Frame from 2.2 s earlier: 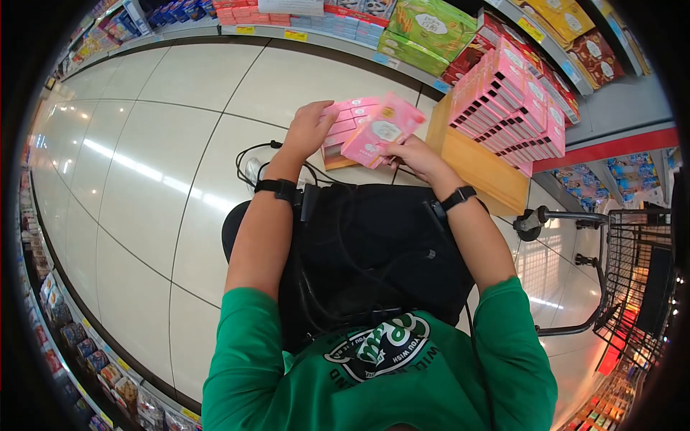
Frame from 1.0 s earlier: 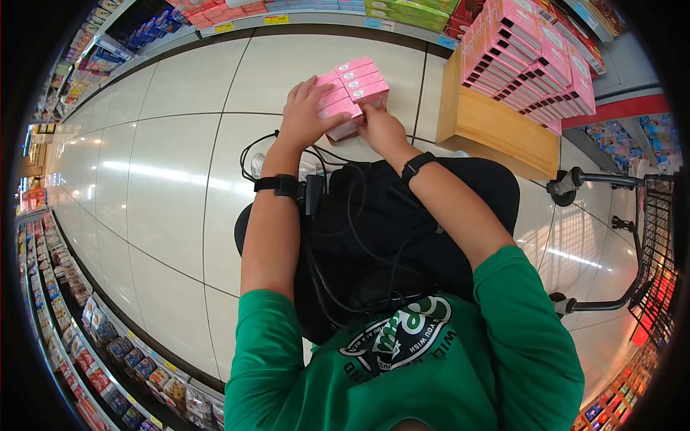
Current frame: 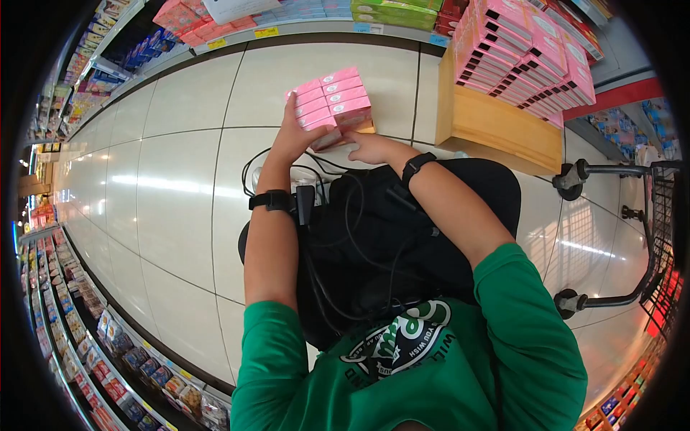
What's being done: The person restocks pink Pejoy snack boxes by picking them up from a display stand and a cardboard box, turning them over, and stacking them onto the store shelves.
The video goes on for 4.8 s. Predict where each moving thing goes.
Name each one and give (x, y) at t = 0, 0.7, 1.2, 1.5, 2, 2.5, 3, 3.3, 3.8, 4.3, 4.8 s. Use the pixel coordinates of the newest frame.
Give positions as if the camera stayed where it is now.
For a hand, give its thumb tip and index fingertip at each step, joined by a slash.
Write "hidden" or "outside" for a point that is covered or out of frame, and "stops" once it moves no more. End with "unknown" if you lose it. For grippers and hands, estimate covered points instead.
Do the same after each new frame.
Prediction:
cardboard display tray of pink Pejoy boxes: (333, 108) (333, 108) (333, 108) (333, 108) (333, 108) (333, 108) (333, 108) (322, 94) (307, 95) (300, 97) (293, 85)
pink Pejoy snack box: hidden hidden (560, 118) (557, 120) (587, 167) (477, 122) (354, 108) (347, 100) (324, 103) (315, 101) (314, 100)
left hand: (332, 129)/(296, 95) (326, 125)/(303, 100) (320, 120)/(301, 98) (319, 118)/(300, 99) (322, 118)/(300, 96) (321, 118)/(297, 96) (314, 110)/(296, 99) (307, 101)/(286, 95) (280, 101)/(273, 101) (268, 102)/(270, 102) (240, 108)/(243, 107)
right hand: (349, 157)/(344, 136) (386, 136)/(378, 119) (559, 108)/(566, 113) (552, 119)/(561, 130) (583, 196)/(580, 186) (458, 144)/(455, 113) (355, 124)/(364, 110) (348, 113)/(362, 96) (335, 112)/(341, 100) (325, 106)/(333, 94) (340, 74)/(338, 76)

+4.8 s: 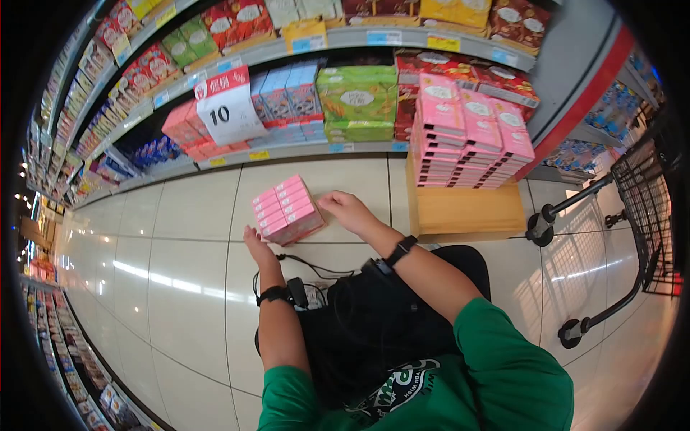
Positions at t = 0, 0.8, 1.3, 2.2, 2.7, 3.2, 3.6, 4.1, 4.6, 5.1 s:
pink Pejoy snack box: (440, 105) (440, 105) (440, 105) (440, 105) outside outside outside stops

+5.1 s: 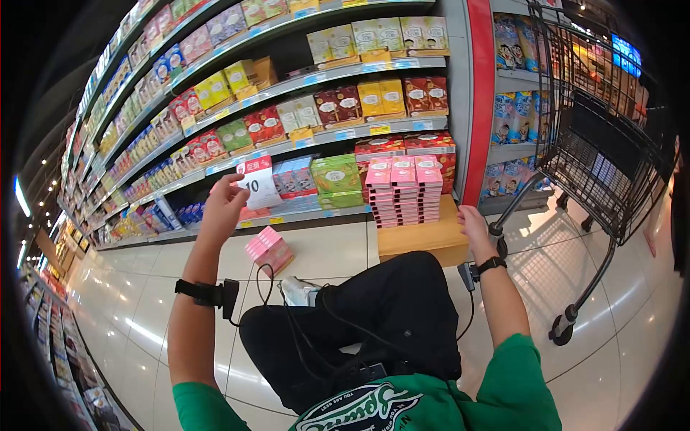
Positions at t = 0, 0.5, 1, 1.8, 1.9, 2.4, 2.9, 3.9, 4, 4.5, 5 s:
pink Pejoy snack box: (378, 172) (378, 172) (378, 172) (378, 172) (378, 172) (378, 172) (378, 172) (379, 173) (379, 172) (358, 139) (283, 57)
left hand: (247, 192)/(242, 178) (278, 262)/(266, 257) (279, 267)/(280, 265) (301, 248)/(305, 240) (309, 246)/(314, 237) (292, 219)/(287, 216) (305, 230)/(305, 224) (380, 175)/(370, 186) (378, 172)/(370, 183) (348, 139)/(349, 150) (278, 59)/(278, 60)
right hand: (461, 207)/(459, 208) (458, 274)/(453, 277) (447, 287)/(443, 291) (450, 300)/(448, 303) (452, 294)/(453, 294) (457, 295)/(463, 286) (465, 299)/(473, 287) (466, 298)/(475, 290) (465, 294)/(474, 287) (399, 236)/(416, 235) (402, 232)/(413, 238)

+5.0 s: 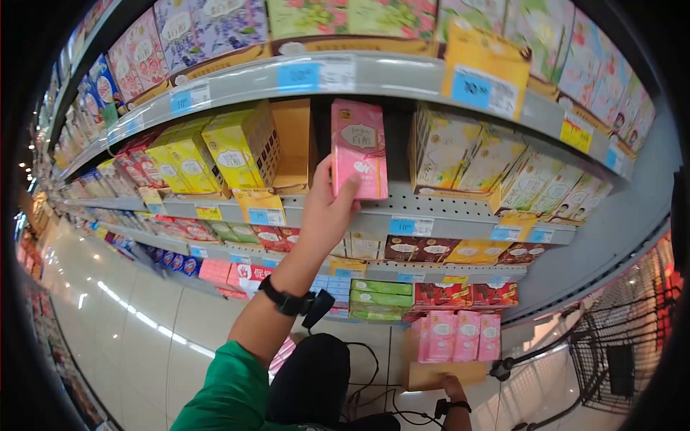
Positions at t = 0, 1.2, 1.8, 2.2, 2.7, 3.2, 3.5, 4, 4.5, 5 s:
pink Pejoy snack box: (359, 149) (376, 127) (389, 130) (362, 116) hidden hidden hidden (356, 116) (364, 115) (394, 122)
left hand: (357, 178)/(347, 158) (360, 119)/(350, 114) (395, 143)/(388, 127) (373, 130)/(347, 101) (362, 123)/(350, 108) (360, 113)/(350, 99) (356, 119)/(343, 102) (356, 128)/(332, 108) (361, 130)/(346, 114) (386, 133)/(379, 114)
right hand: (436, 379)/(442, 377) (448, 349)/(448, 344) (447, 346)/(448, 340) (444, 345)/(447, 340) (439, 344)/(442, 338) (443, 346)/(444, 340) (444, 343)/(444, 339) (462, 349)/(475, 337) (458, 357)/(472, 342) (457, 357)/(472, 342)

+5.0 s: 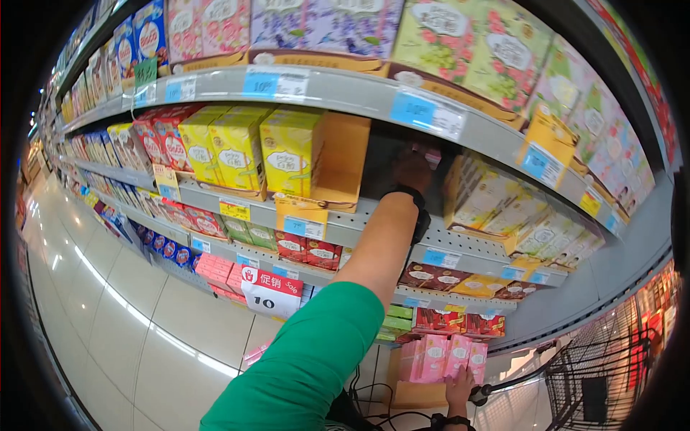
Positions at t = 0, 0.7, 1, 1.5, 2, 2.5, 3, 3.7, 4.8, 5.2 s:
pink Pejoy snack box: (430, 156) (437, 157) (439, 159) (441, 162) stops
pink Pejoy snack box: (477, 362) (477, 362) (477, 362) (477, 362) (477, 362) (484, 359) (436, 344) (429, 340) (430, 180) (415, 166)
left hand: (423, 165)/(419, 146) (426, 160)/(421, 153) (427, 154)/(426, 148) (416, 154)/(413, 150) (420, 232)/(419, 212) (423, 236)/(422, 227) (430, 267)/(433, 256) (424, 374)/(426, 354) (438, 214)/(430, 182) (424, 187)/(412, 161)
right hand: (448, 379)/(462, 366) (446, 381)/(462, 368) (446, 380)/(462, 368) (447, 381)/(464, 367) (477, 375)/(491, 373) (491, 371)/(491, 375) (452, 368)/(442, 357) (441, 369)/(435, 360) (435, 364)/(429, 362) (436, 363)/(430, 360)

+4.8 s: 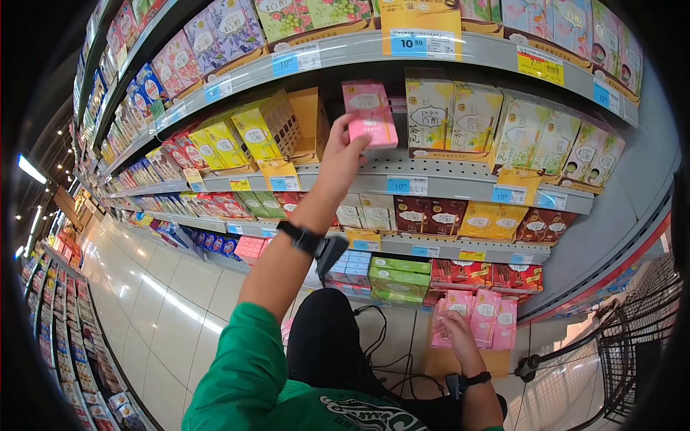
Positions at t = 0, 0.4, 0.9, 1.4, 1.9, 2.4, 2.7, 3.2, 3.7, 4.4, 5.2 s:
pink Pejoy snack box: (370, 114) (372, 112) (360, 106) (362, 113) (296, 115) (300, 118) (295, 122) (292, 118) (294, 123) (294, 127) (305, 117)
left hand: (367, 137)/(358, 113) (369, 123)/(359, 107) (361, 126)/(344, 104) (351, 118)/(348, 111) (291, 119)/(288, 107) (290, 127)/(282, 115) (292, 130)/(285, 113) (287, 114)/(273, 94) (283, 113)/(276, 89) (284, 129)/(273, 96) (293, 96)/(296, 78)
right hand: (445, 318)/(440, 316) (446, 317)/(441, 314) (444, 315)/(439, 312) (440, 317)/(437, 314) (435, 323)/(432, 320) (434, 328)/(432, 322) (433, 328)/(431, 322) (430, 325)/(427, 320) (426, 325)/(424, 320) (424, 326)/(423, 321) (426, 329)/(424, 325)

